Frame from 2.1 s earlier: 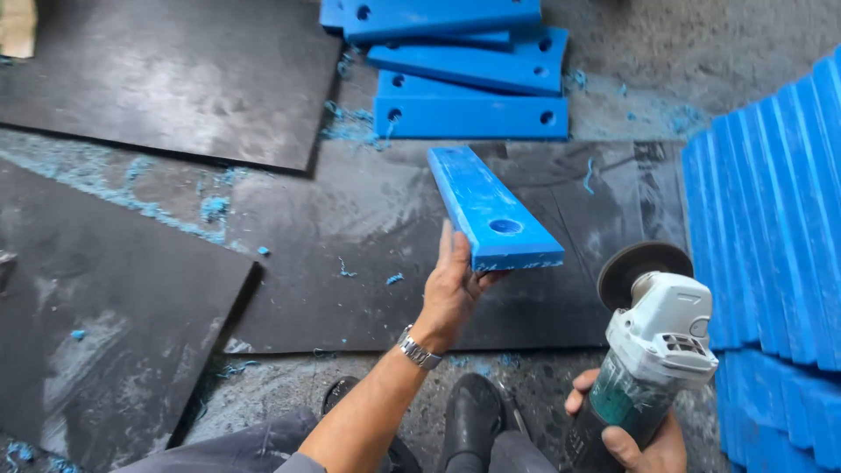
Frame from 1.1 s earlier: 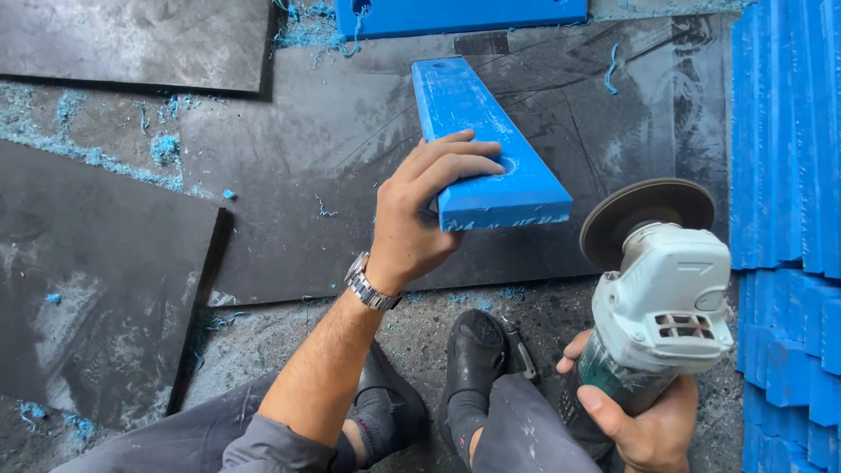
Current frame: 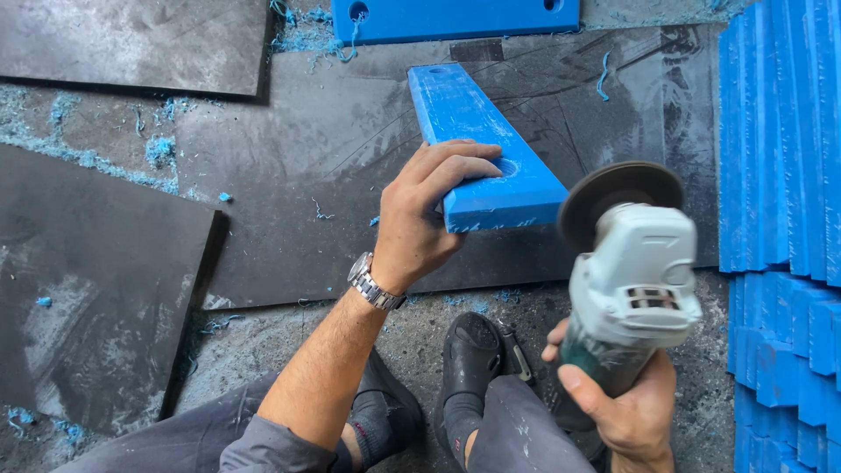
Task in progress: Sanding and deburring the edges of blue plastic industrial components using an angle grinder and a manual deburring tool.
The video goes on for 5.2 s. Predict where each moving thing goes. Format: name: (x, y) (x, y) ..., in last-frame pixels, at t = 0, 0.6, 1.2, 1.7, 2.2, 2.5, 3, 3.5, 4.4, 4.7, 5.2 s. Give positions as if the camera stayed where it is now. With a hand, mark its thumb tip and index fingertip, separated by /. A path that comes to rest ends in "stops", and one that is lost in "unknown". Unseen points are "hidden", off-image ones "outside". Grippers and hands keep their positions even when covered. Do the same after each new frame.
blue plastic bar with two holes: (473, 135) (472, 136) (481, 135) (477, 130) (484, 138) (486, 134) (491, 142) (499, 147) (496, 148) (494, 145) (448, 239)
white and teal angle grinder: (622, 305) (606, 311) (555, 315) (569, 317) (618, 324) (562, 331) (602, 367) (659, 352) (692, 354) (702, 352) (718, 328)
left hand: (483, 202)/(493, 168) (486, 197)/(497, 166) (508, 201)/(507, 164) (511, 203)/(508, 163) (512, 204)/(516, 164) (525, 218)/(520, 172) (527, 231)/(524, 186) (530, 237)/(532, 193) (524, 235)/(525, 195) (488, 166)/(502, 144) (502, 231)/(506, 221)
right hand: (563, 371)/(576, 319) (550, 376)/(558, 331) (523, 385)/(541, 325) (533, 390)/(542, 338) (561, 394)/(566, 344) (537, 402)/(547, 343) (572, 438)/(579, 357) (633, 429)/(621, 373) (667, 412)/(648, 354) (666, 397)/(666, 347) (687, 361)/(687, 333)

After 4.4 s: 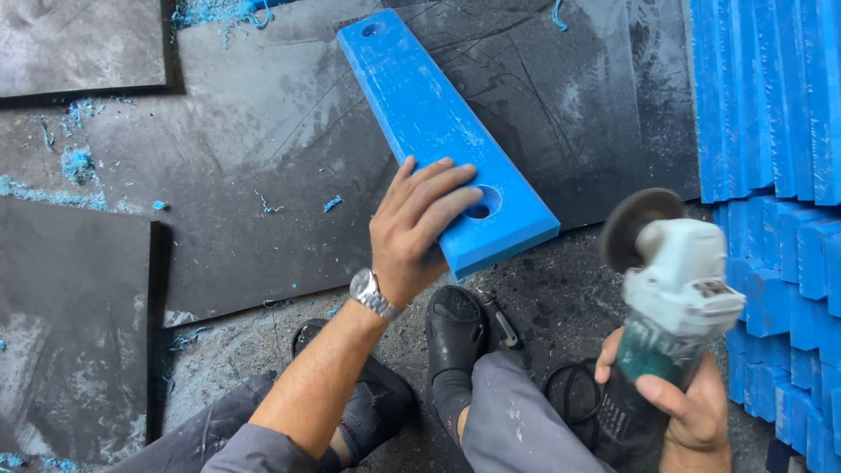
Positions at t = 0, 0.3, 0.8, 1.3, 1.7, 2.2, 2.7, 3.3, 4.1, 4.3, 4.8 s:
blue plastic bar with two holes: (436, 134) (439, 124) (414, 223) (425, 227) (423, 229) (423, 230) (424, 232) (434, 226) (516, 203) stops
white and teal angle grinder: (668, 322) (679, 315) (695, 286) (618, 247) (609, 246) (502, 264) (576, 250) (648, 250) (531, 255) (500, 258) (494, 258)
left hand: (481, 226)/(474, 185) (437, 148)/(447, 123) (469, 206)/(472, 195) (388, 243)/(385, 223) (382, 248)/(375, 228) (377, 248)/(378, 224) (384, 250)/(380, 229) (391, 243)/(391, 226) (396, 238)/(403, 219) (402, 237)/(398, 214) (398, 239)/(393, 216)
right hand: (644, 386)/(624, 324) (644, 367)/(644, 312) (665, 325)/(665, 293) (590, 264)/(610, 249) (583, 261)/(609, 243) (490, 289)/(526, 259) (545, 272)/(580, 251) (616, 263)/(638, 248) (509, 278)/(542, 261) (482, 287)/(510, 265) (471, 285)/(501, 257)

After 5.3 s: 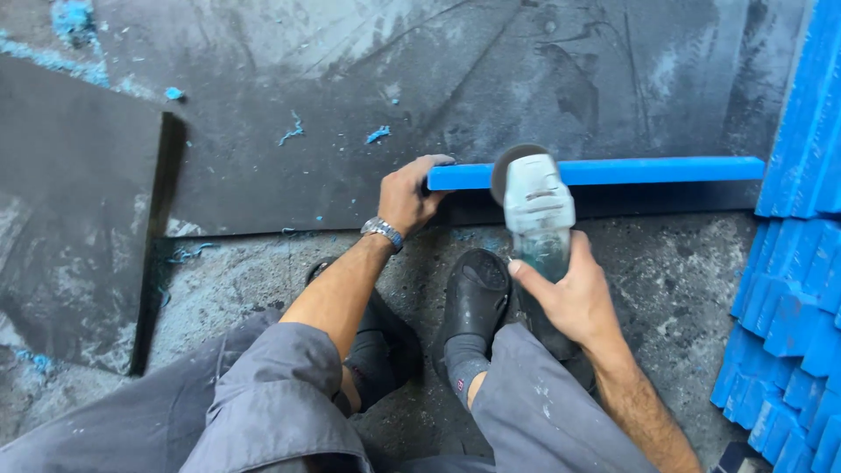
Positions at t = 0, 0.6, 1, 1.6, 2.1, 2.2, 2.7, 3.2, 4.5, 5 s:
blue plastic bar with two holes: (594, 173) (590, 177) (585, 177) (586, 179) (589, 172) (591, 174) (600, 179) (592, 169) (548, 56) outside
white and teal angle grinder: (540, 239) (511, 245) (543, 256) (564, 262) (573, 258) (540, 261) (763, 259) (632, 258) (668, 268) (769, 330)
left hand: (447, 184)/(449, 158) (444, 185)/(445, 159) (442, 187)/(445, 160) (437, 190)/(443, 162) (437, 185)/(442, 160) (439, 185)/(443, 160) (453, 182)/(455, 155) (475, 177)/(494, 149) (410, 117)/(387, 87) (785, 162)/outside
right hand: (512, 265)/(546, 239) (486, 272)/(519, 242) (521, 291)/(541, 253) (550, 283)/(557, 260) (565, 284)/(569, 254) (535, 287)/(541, 252) (737, 259)/(732, 256) (614, 278)/(626, 252) (660, 271)/(655, 260) (710, 354)/(741, 312)

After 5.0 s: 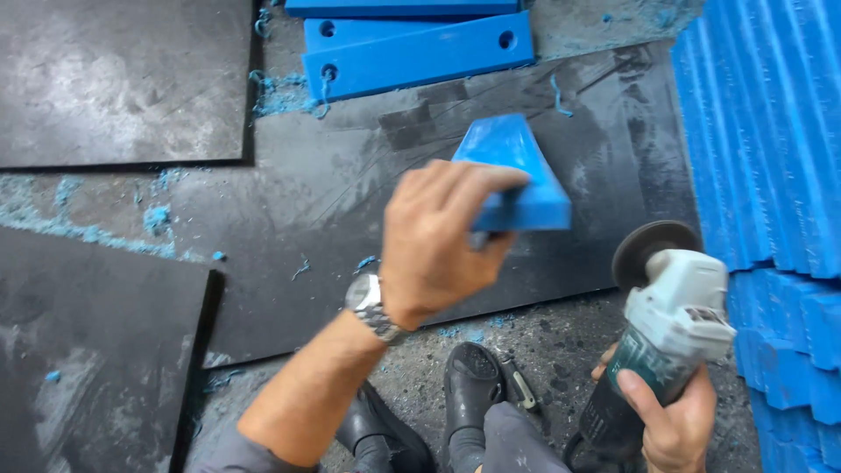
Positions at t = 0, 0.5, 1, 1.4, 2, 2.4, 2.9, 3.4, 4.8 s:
blue plastic bar with two holes: (510, 171) (574, 194) (582, 197) (568, 194) (545, 191) (548, 204) (549, 200) (547, 199) (434, 256)
white and teal angle grinder: (657, 339) (732, 376) (727, 368) (623, 360) (622, 363) (730, 413) (625, 402) (738, 426) (619, 292)
left hand: (496, 221)/(507, 181) (597, 252)/(618, 215) (607, 256)/(627, 216) (604, 264)/(614, 222) (593, 272)/(596, 229) (585, 276)/(592, 241) (595, 287)/(600, 250) (577, 270)/(580, 229) (420, 265)/(424, 244)
right hand: (618, 375)/(636, 331) (671, 419)/(710, 360) (659, 418)/(695, 358) (585, 435)/(623, 371) (584, 444)/(607, 374) outside/(701, 401) outside/(631, 394) (718, 456)/(710, 412) (595, 304)/(612, 289)

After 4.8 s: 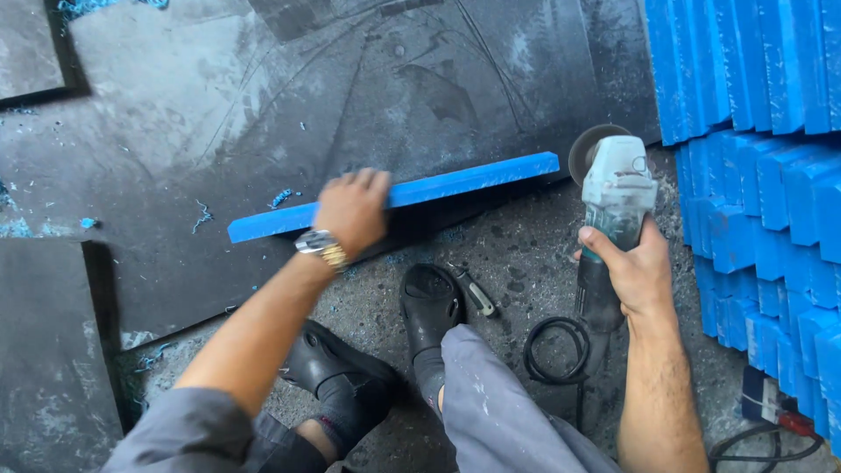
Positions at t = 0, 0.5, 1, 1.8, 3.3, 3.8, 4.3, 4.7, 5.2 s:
blue plastic bar with two holes: (397, 196) (400, 209) (399, 211) (400, 212) (410, 220) (468, 192) (479, 188) (479, 181) (470, 188)
white and teal angle grinder: (611, 217) (599, 216) (595, 218) (594, 218) (599, 262) (571, 244) (538, 236) (503, 238) (460, 262)
left hand: (382, 209)/(382, 183) (366, 230)/(361, 209) (368, 230)/(361, 211) (367, 230)/(362, 213) (370, 242)/(374, 219) (426, 216)/(424, 193) (341, 244)/(347, 223) (343, 244)/(346, 221) (344, 251)/(341, 224)
right hand: (585, 234)/(603, 212) (571, 230)/(592, 209) (566, 232)/(586, 209) (560, 232)/(582, 210) (576, 271)/(580, 252) (554, 254)/(563, 232) (513, 247)/(533, 225) (480, 261)/(507, 229) (447, 288)/(472, 255)

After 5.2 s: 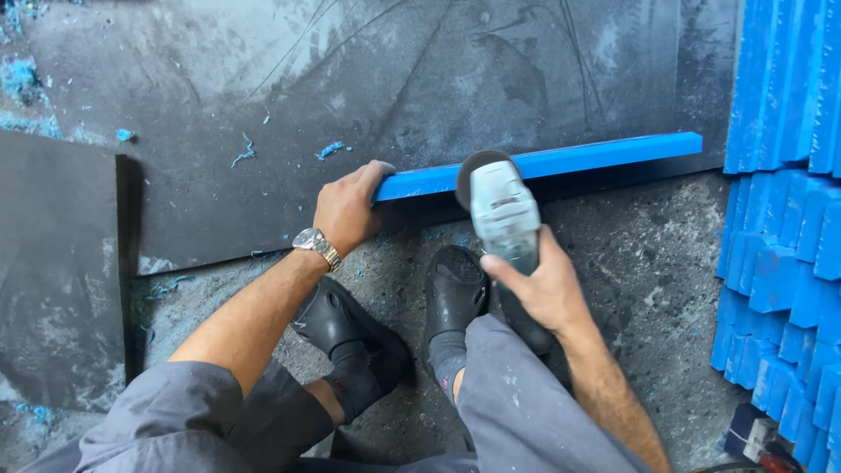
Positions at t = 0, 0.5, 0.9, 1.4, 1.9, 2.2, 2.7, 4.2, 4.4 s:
blue plastic bar with two holes: (536, 166) (522, 168) (521, 167) (519, 172) (522, 166) (516, 167) (515, 170) (553, 139) (540, 96)
white and teal angle grinder: (507, 239) (480, 240) (535, 234) (439, 244) (419, 242) (492, 240) (442, 255) (758, 247) (718, 264)
left hand: (385, 200)/(390, 171) (377, 200)/(377, 172) (374, 202)/(377, 171) (379, 200)/(376, 172) (376, 198)/(376, 171) (378, 198)/(376, 171) (374, 200)/(374, 174) (423, 173)/(416, 136) (423, 100)/(389, 55)
right hand: (492, 262)/(518, 235) (460, 261)/(489, 224) (501, 254)/(533, 222) (422, 272)/(454, 237) (406, 277)/(437, 236) (468, 270)/(492, 230) (432, 276)/(441, 241) (747, 248)/(738, 234) (713, 266)/(698, 249)

